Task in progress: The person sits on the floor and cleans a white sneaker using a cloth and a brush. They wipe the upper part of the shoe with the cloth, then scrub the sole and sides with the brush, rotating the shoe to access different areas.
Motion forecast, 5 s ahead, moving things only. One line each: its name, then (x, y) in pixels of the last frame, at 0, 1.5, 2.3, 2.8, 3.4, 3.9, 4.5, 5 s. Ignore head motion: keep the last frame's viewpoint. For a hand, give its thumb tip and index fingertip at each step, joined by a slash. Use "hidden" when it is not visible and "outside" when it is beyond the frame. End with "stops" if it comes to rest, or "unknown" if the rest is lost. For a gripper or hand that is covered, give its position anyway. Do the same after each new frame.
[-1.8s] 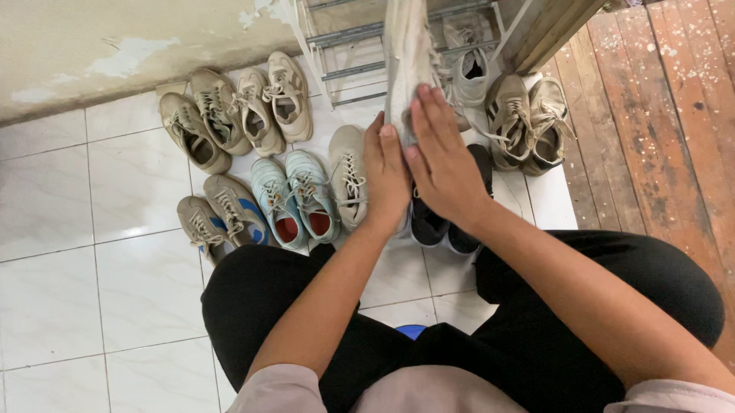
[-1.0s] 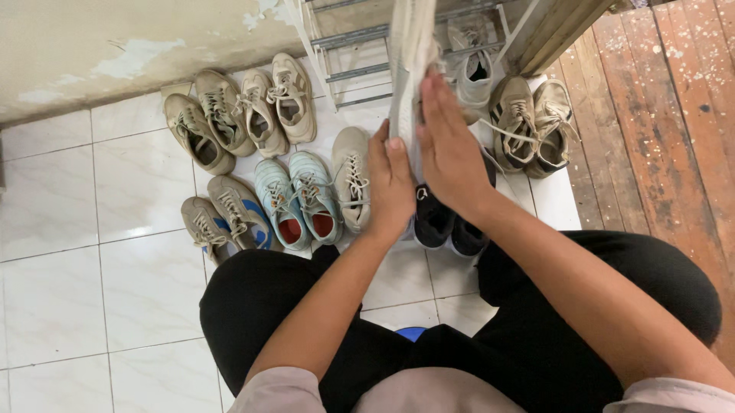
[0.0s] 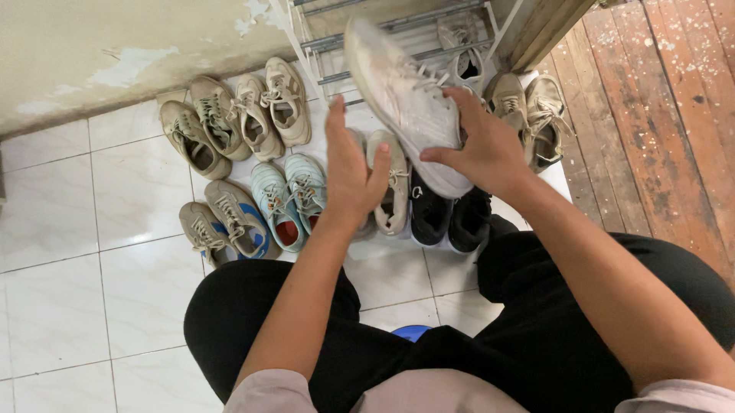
white sneaker: (408, 106) (377, 86) (377, 88) (391, 91) (364, 86) (399, 95) (361, 94) (392, 92)
grey cloth: hidden (416, 105) (408, 113) (423, 103) (399, 135) (436, 102) (412, 169) (435, 126)
left hand: (386, 140)/(340, 97) (358, 114)/(378, 127) (353, 114)/(372, 125) (368, 119)/(385, 133) (340, 114)/(365, 131) (372, 121)/(394, 134) (334, 119)/(357, 140) (363, 121)/(383, 117)
right hand: (429, 162)/(454, 97) (418, 121)/(432, 85) (417, 137)/(417, 92) (425, 114)/(438, 69) (400, 171)/(400, 128) (445, 101)/(448, 63) (413, 178)/(406, 148) (427, 110)/(426, 100)

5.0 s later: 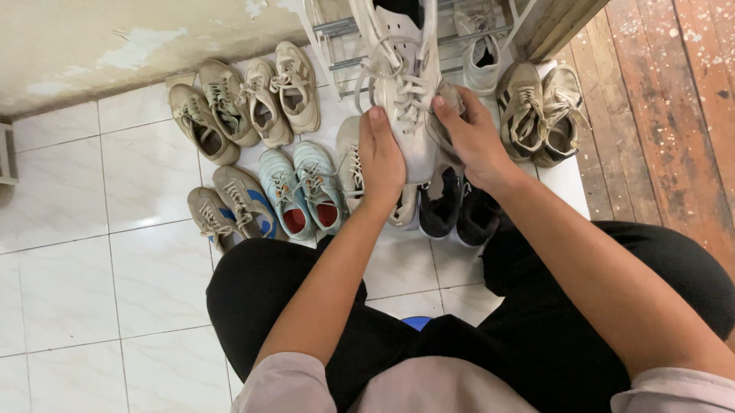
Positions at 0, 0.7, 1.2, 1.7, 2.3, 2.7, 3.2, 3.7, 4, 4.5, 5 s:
white sneaker: (404, 80) (408, 124) (423, 123) (424, 114) (401, 92) (399, 89) (402, 90) (404, 90) (394, 91) (394, 95) (398, 95)
grey cloth: (446, 117) (455, 100) (473, 73) (501, 50) (474, 38) (461, 34) (465, 33) (462, 34) (436, 54) (433, 56) (447, 45)
left hand: (373, 109)/(393, 106) (418, 126)/(378, 131) (415, 120)/(397, 135) (437, 146)/(401, 119) (420, 120)/(378, 99) (421, 121)/(381, 103) (429, 125)/(389, 103) (420, 120)/(386, 100) (410, 113)/(385, 97) (407, 117)/(387, 103) (416, 120)/(385, 105)
right hand: (439, 101)/(437, 91) (442, 117)/(451, 88) (456, 84)/(467, 64) (494, 57)/(503, 40) (466, 78)/(484, 43) (454, 76)/(462, 42) (474, 69)/(476, 30) (465, 66)/(470, 34) (438, 101)/(431, 68) (438, 100)/(437, 72) (442, 99)/(442, 67)

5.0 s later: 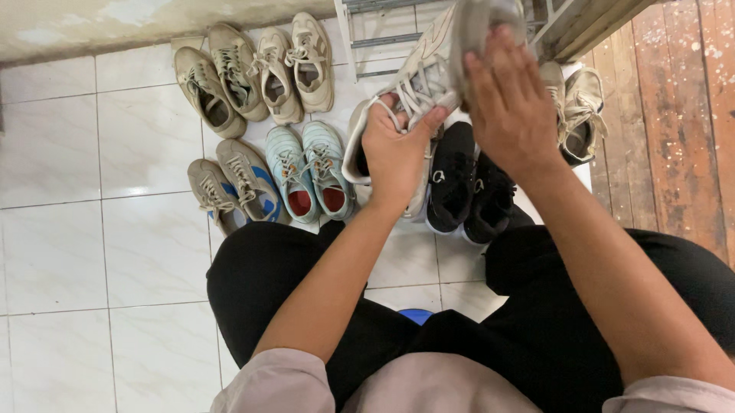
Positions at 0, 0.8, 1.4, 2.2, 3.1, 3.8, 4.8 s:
grey cloth: (482, 30) (488, 29) (486, 23) (494, 34) (493, 24) (468, 44) (490, 24)
left hand: (441, 108)/(409, 89) (447, 118)/(406, 92) (455, 129)/(422, 103) (447, 122)/(414, 94) (438, 110)/(414, 93) (435, 107)/(402, 87) (452, 129)/(421, 101)
right hand: (469, 88)/(474, 53) (469, 88)/(472, 52) (484, 66)/(487, 28) (478, 92)/(473, 55) (480, 81)/(481, 44) (463, 100)/(458, 70) (492, 78)/(485, 42)

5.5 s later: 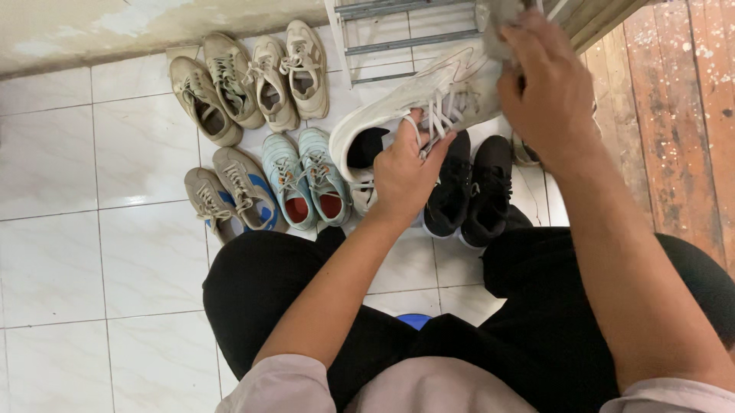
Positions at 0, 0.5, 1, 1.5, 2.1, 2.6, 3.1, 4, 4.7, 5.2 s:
white sneaker: (427, 99) (423, 100) (425, 94) (424, 94) (426, 86) (421, 82) (411, 84) (428, 88) stops
grey cloth: (501, 25) (499, 27) (499, 25) (499, 25) (501, 24) (476, 29) (448, 61) (489, 31) (494, 31) (482, 36)
left hand: (453, 133)/(421, 107) (449, 137)/(425, 111) (444, 133)/(417, 103) (446, 129)/(415, 100) (434, 115)/(400, 87) (430, 112)/(402, 92) (420, 109)/(398, 95) (436, 116)/(408, 95) (440, 122)/(416, 105) (434, 120)/(414, 103)
right hand: (512, 70)/(508, 38) (517, 75)/(510, 42) (517, 69)/(510, 39) (518, 73)/(509, 35) (506, 82)/(503, 44) (482, 85)/(478, 46) (457, 113)/(442, 79) (485, 86)/(492, 39) (487, 88)/(496, 43) (473, 92)/(479, 49)

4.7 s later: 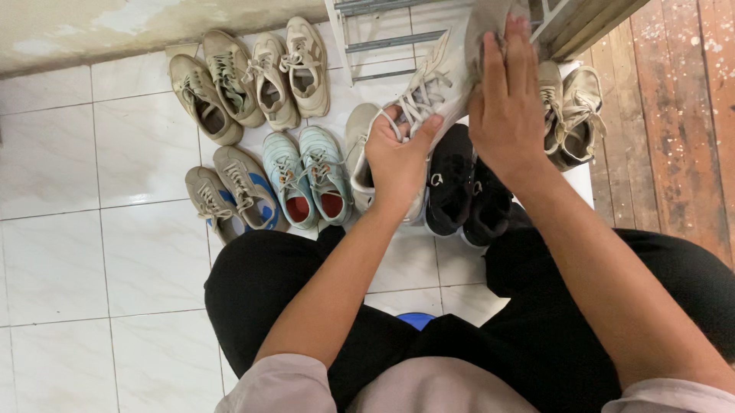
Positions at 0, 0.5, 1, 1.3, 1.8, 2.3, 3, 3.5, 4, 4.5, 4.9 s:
white sneaker: (432, 87) (430, 85) (409, 83) (427, 84) (418, 84) (411, 84) (421, 83) (418, 87) (415, 92) (416, 93) (410, 102)
grey cloth: (491, 25) (479, 31) (443, 67) (485, 33) (463, 47) (452, 51) (509, 31) (503, 27) (495, 19) (498, 19) (486, 52)
left hand: (437, 118)/(414, 101) (432, 116)/(411, 99) (415, 109)/(400, 94) (432, 111)/(411, 95) (424, 103)/(404, 88) (426, 105)/(399, 86) (444, 122)/(409, 94) (448, 127)/(418, 100) (450, 131)/(423, 123) (451, 135)/(427, 104) (445, 135)/(420, 105)
right hand: (485, 83)/(494, 37) (471, 87)/(477, 43) (434, 136)/(433, 93) (477, 85)/(499, 35) (458, 103)/(465, 59) (453, 104)/(453, 65) (516, 59)/(518, 18) (514, 72)/(510, 25) (514, 69)/(509, 23) (516, 66)/(506, 26) (469, 107)/(453, 69)

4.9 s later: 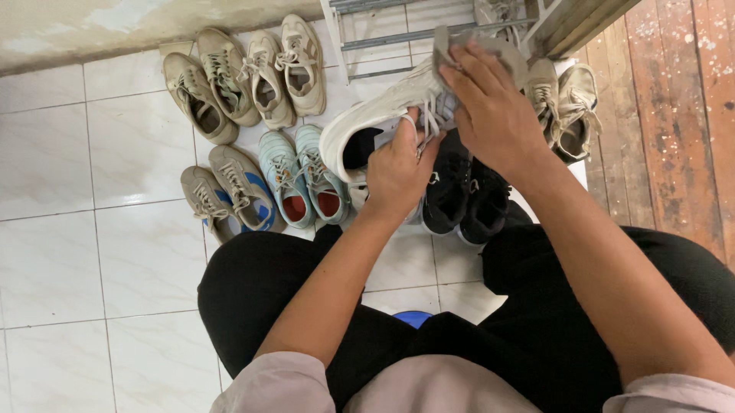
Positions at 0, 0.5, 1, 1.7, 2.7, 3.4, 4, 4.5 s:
white sneaker: (407, 103) (407, 105) (409, 103) (409, 102) (413, 89) (421, 89) (420, 91) (399, 84)
grey cloth: (480, 53) (484, 62) (488, 61) (471, 49) (479, 40) (485, 33) (493, 28) (420, 94)
left hand: (441, 135)/(416, 106) (442, 139)/(418, 109) (444, 142)/(422, 109) (440, 139)/(416, 106) (425, 114)/(403, 91) (429, 117)/(407, 98) (428, 117)/(405, 96) (392, 111)/(382, 105)
right hand: (465, 108)/(448, 70) (465, 109)/(442, 79) (466, 112)/(448, 77) (474, 102)/(456, 66) (467, 110)/(467, 58) (480, 101)/(494, 47) (482, 94)/(494, 40) (431, 156)/(415, 116)

